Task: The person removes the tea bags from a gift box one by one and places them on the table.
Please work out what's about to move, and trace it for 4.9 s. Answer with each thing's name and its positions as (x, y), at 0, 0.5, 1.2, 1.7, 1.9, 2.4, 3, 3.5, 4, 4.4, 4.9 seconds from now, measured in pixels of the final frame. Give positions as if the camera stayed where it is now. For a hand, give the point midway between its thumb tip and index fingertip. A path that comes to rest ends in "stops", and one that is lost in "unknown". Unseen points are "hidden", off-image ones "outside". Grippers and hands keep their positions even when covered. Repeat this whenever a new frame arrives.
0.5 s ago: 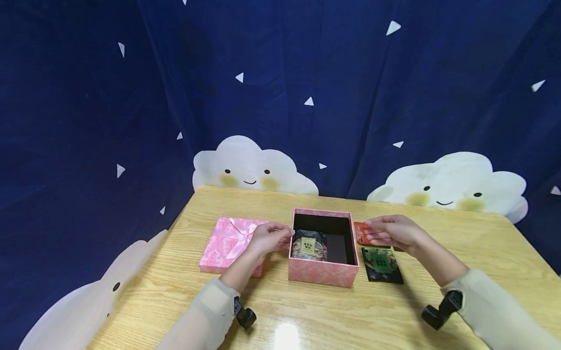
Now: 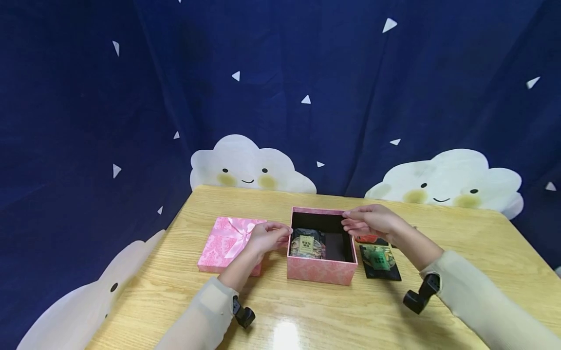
right hand: (347, 217) (333, 217) (318, 217) (314, 221) (316, 223) (318, 221) (312, 228) (311, 231) stops

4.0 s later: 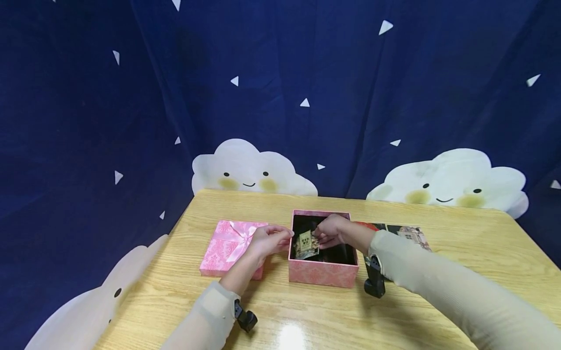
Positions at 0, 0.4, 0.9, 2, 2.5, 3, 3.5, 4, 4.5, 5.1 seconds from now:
black tea bag with yellow label: (306, 242) (304, 244) (304, 244) (309, 244) (309, 243) (312, 240) (316, 236) (320, 234) (322, 235) (331, 235)
right hand: (315, 235) (313, 237) (312, 237) (321, 236) (323, 235) (326, 231) (330, 228) (332, 226) (335, 228) (344, 228)

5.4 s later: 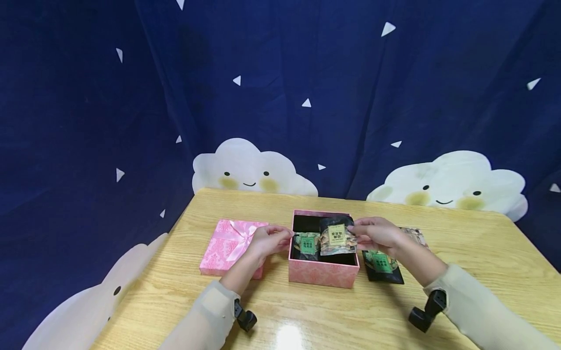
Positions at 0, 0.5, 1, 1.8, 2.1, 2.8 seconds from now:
black tea bag with yellow label: (337, 235) (345, 234) (353, 234) (370, 241) (376, 240) (388, 244)
right hand: (350, 228) (360, 228) (367, 228) (383, 238) (388, 240) (400, 243)

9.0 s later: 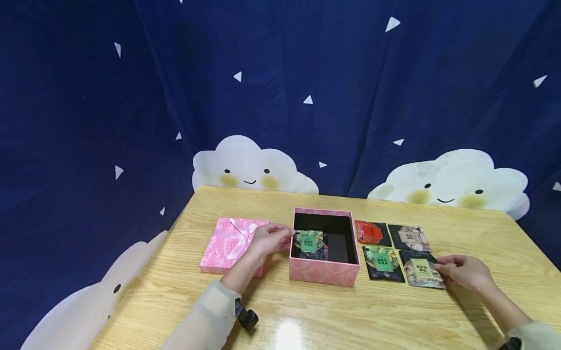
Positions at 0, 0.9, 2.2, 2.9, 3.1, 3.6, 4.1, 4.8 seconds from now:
black tea bag with yellow label: (422, 269) (415, 279) stops
right hand: (438, 264) (413, 242) (341, 216) (323, 217) (320, 219) (315, 224) (317, 228) (319, 230)

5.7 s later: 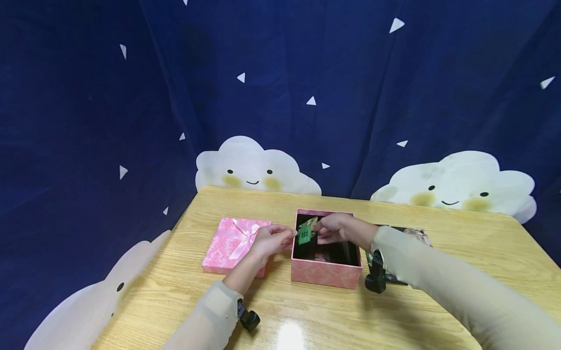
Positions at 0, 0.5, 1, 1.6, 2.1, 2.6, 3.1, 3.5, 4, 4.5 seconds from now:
black tea bag with green label: (306, 236) (311, 236) (320, 233) (325, 231) (329, 229) (337, 227) (345, 231) (352, 236) (359, 242) (372, 242)
right hand: (315, 231) (321, 231) (331, 228) (336, 224) (341, 223) (348, 221) (355, 225) (363, 229) (371, 237) (384, 237)

